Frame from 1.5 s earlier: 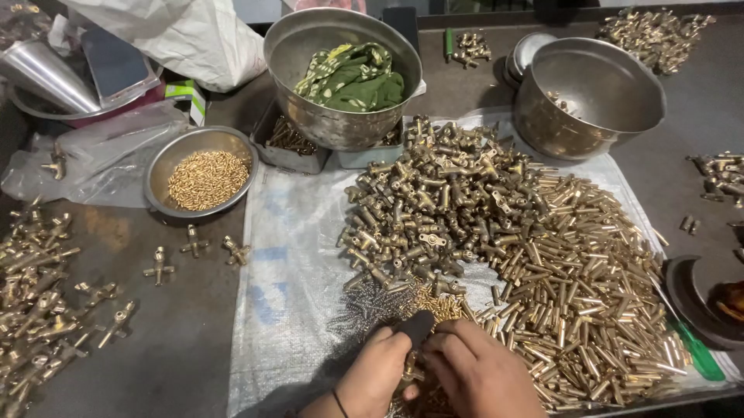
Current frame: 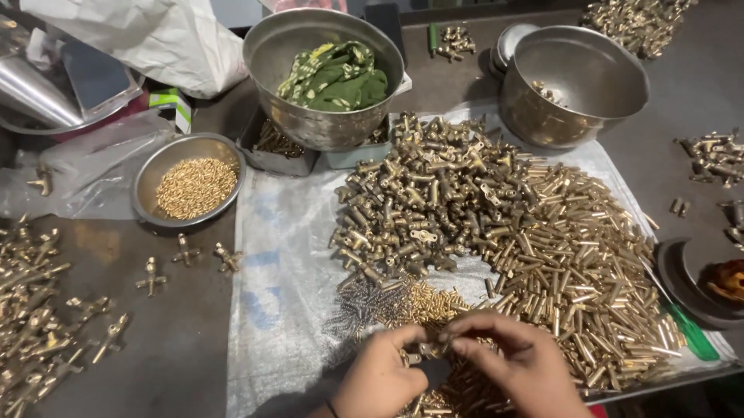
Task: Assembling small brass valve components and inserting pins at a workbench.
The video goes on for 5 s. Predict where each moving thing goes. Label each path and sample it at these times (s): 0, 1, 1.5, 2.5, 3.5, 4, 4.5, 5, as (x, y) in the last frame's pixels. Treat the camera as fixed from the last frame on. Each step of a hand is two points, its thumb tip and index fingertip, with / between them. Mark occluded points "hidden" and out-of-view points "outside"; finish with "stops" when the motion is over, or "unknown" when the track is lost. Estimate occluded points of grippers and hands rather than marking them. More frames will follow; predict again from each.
brass valve body: (421, 352) (425, 350) (426, 356) (402, 358) (394, 374) hidden hidden hidden
brass valve body: hidden hidden hidden hidden hidden hidden (369, 259) (380, 293)
short brass spindle: (445, 338) (464, 318) (444, 339) hidden hidden hidden hidden hidden
left hand: (441, 371)/(443, 359) (431, 376)/(443, 359) (436, 373)/(445, 350) (404, 331)/(419, 343) (397, 351)/(416, 355) (179, 301)/(167, 269) (367, 292)/(368, 271) (380, 320)/(383, 284)
right hand: (462, 350)/(455, 331) (469, 329)/(456, 305) (456, 335)/(447, 323) (480, 303)/(468, 283) (425, 376)/(434, 360) (466, 357)/(466, 347) (478, 373)/(483, 365) (463, 323)/(459, 307)

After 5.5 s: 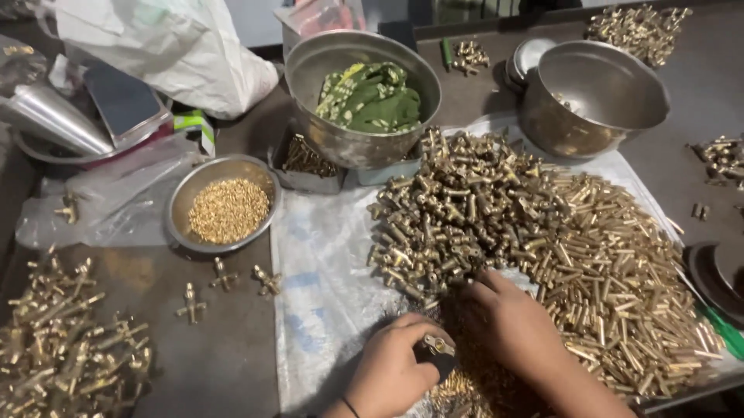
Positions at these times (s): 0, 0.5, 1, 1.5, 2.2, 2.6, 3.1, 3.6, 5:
brass valve body: (437, 345) (444, 360) (454, 351) (429, 357) (374, 332) (384, 403) (417, 322) (410, 333) (450, 358)
left hand: (430, 362)/(442, 342) (459, 378)/(462, 346) (460, 382)/(468, 360) (440, 374)/(444, 356) (382, 344)/(386, 323) (372, 414)/(386, 400) (423, 349)/(432, 315) (419, 353)/(431, 327) (452, 382)/(462, 360)
right hand: (467, 316)/(465, 292) (470, 375)/(464, 363) (531, 289)/(542, 276) (487, 328)/(477, 304) (389, 324)/(387, 301) (538, 332)/(536, 320) (473, 406)/(459, 384) (473, 413)/(462, 379) (473, 338)/(476, 335)

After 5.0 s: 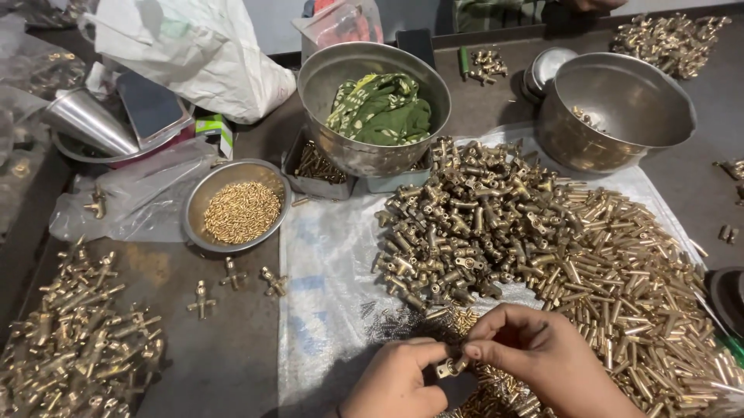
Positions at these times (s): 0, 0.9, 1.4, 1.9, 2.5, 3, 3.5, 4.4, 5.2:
brass valve body: (449, 367) (368, 321) (325, 296) (431, 359) (424, 356) (430, 368) (425, 369) (437, 360) (415, 336)
left hand: (448, 391)/(461, 370) (435, 397)/(432, 379) (321, 270)/(347, 295) (430, 327)/(446, 363) (427, 314)/(441, 359) (427, 328)/(440, 346) (429, 336)/(432, 368) (437, 380)/(451, 365) (430, 358)/(444, 342)
right hand: (473, 349)/(476, 346) (441, 402)/(436, 366) (514, 332)/(499, 310) (502, 325)/(487, 305) (469, 354)/(464, 336) (450, 364)/(449, 348) (499, 295)/(495, 270) (492, 356)/(479, 316) (549, 353)/(541, 326)

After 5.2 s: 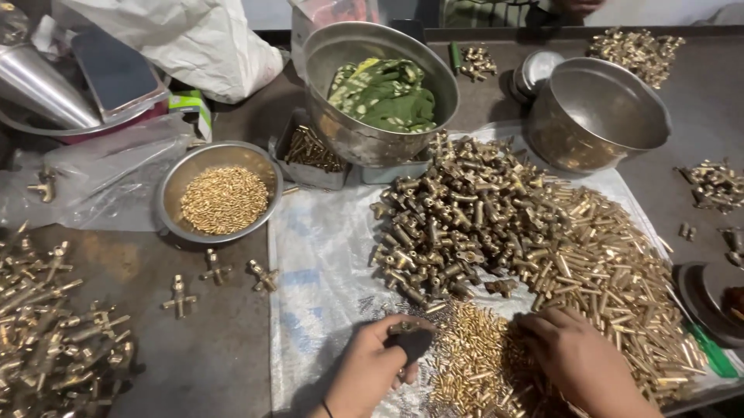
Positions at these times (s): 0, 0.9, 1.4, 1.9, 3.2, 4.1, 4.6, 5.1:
brass valve body: (406, 330) (440, 366) (417, 373) (412, 365) (429, 382) (405, 326) (420, 357) (430, 359)
left hand: (421, 351)/(435, 334) (436, 388)/(453, 367) (425, 347)/(437, 362) (414, 333)/(428, 357) (432, 368)/(441, 379) (416, 344)/(425, 328) (424, 366)/(433, 339) (435, 375)/(448, 356)
right hand: (529, 342)/(520, 317) (461, 346)/(445, 338) (505, 311)/(503, 294) (498, 316)/(498, 302) (501, 306)/(497, 284) (463, 362)/(449, 326) (459, 354)/(453, 334) (448, 311)/(446, 299)

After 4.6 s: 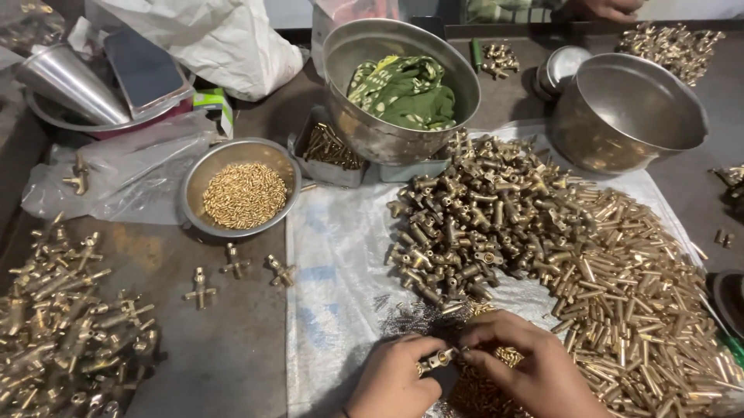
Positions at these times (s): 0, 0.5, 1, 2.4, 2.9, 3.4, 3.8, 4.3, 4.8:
brass valve body: (432, 362) (443, 364) (435, 356) (408, 358) (413, 359) (409, 360) (410, 364) (413, 381) hidden
left hand: (437, 372)/(447, 345) (447, 381)/(461, 363) (449, 373)/(457, 360) (421, 331)/(435, 348) (416, 316)/(432, 354) (414, 329)/(433, 341) (412, 318)/(431, 355) (411, 338)/(417, 352) (253, 321)/(249, 300)
right hand: (473, 361)/(467, 340) (462, 316)/(461, 304) (459, 327)/(461, 305) (520, 322)/(515, 309) (517, 307)/(527, 296) (516, 328)/(504, 308) (475, 352)/(464, 331) (442, 369)/(442, 352) (457, 368)/(460, 357)

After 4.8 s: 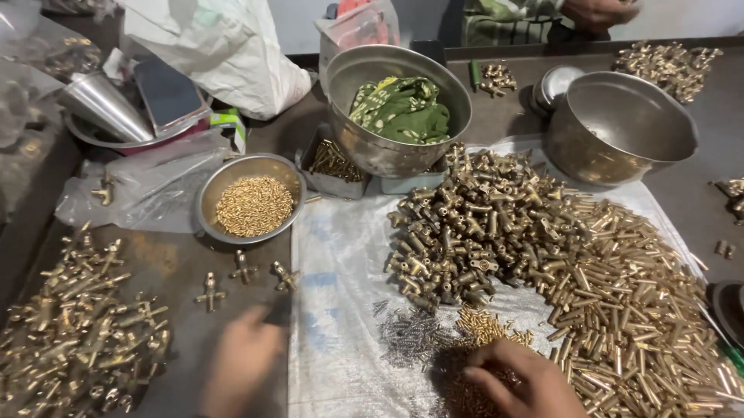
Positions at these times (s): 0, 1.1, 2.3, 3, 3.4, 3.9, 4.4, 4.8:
brass valve body: hidden (368, 308) (428, 362) (438, 367) (430, 359) (439, 354) (468, 369) (458, 379)
short brass spindle: hidden hidden hidden hidden hidden hidden (493, 372) (472, 366)
left hand: (272, 332)/(268, 312) (375, 325)/(376, 310) (432, 383)/(448, 370) (444, 394)/(464, 365) (445, 383)/(454, 367) (448, 371)/(450, 350) (466, 392)/(476, 370) (470, 398)/(470, 393)
right hand: (467, 378)/(470, 367) (475, 350)/(469, 326) (448, 369)/(444, 359) (549, 308)/(556, 288) (564, 329)/(559, 305) (576, 331)/(547, 309) (497, 381)/(492, 366) (488, 359)/(481, 357)

